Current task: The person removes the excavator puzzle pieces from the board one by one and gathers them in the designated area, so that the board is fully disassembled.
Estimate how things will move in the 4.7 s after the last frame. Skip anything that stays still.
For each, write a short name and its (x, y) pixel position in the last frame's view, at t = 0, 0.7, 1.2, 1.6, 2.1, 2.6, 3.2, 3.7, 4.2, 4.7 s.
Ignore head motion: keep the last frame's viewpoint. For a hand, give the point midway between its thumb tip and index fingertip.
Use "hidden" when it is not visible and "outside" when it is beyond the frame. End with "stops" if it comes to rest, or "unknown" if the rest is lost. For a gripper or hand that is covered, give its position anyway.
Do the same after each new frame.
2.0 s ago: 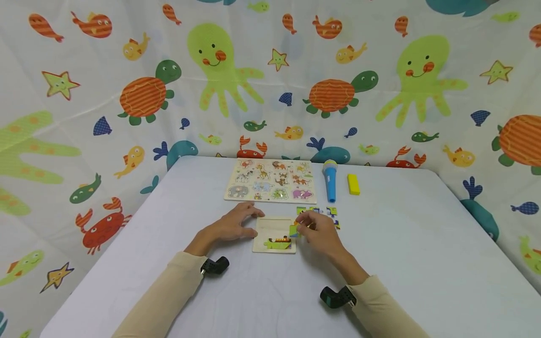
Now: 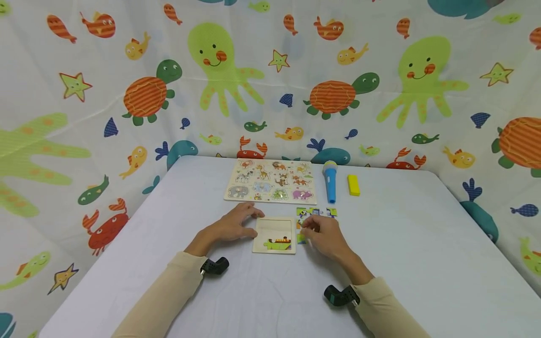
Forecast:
green edge puzzle piece: (271, 245) (271, 245) (271, 245) (271, 245) (271, 245) (272, 245) (272, 245) (272, 242) (283, 237) (297, 231)
right hand: (297, 231) (283, 228) (275, 239) (272, 246) (272, 249) (272, 249) (273, 246) (274, 239) (285, 232) (298, 227)

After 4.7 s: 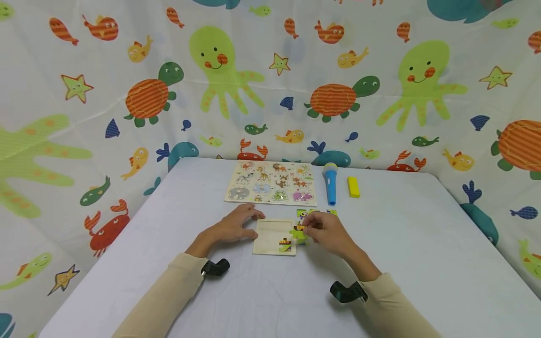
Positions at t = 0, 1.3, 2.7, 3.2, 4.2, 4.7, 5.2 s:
green edge puzzle piece: (298, 233) (317, 239) (319, 242) stops
right hand: (299, 229) (319, 235) (320, 235) (315, 230) (283, 240) (278, 248) (278, 250)

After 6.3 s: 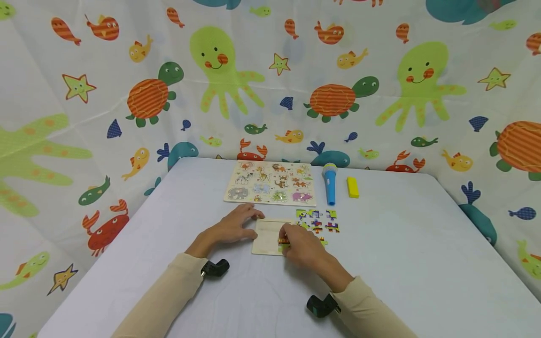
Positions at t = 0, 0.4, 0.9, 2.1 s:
green and orange corner puzzle piece: (283, 244) (284, 242) (288, 235) (321, 230)
right hand: (277, 247) (275, 244) (280, 237) (316, 231)

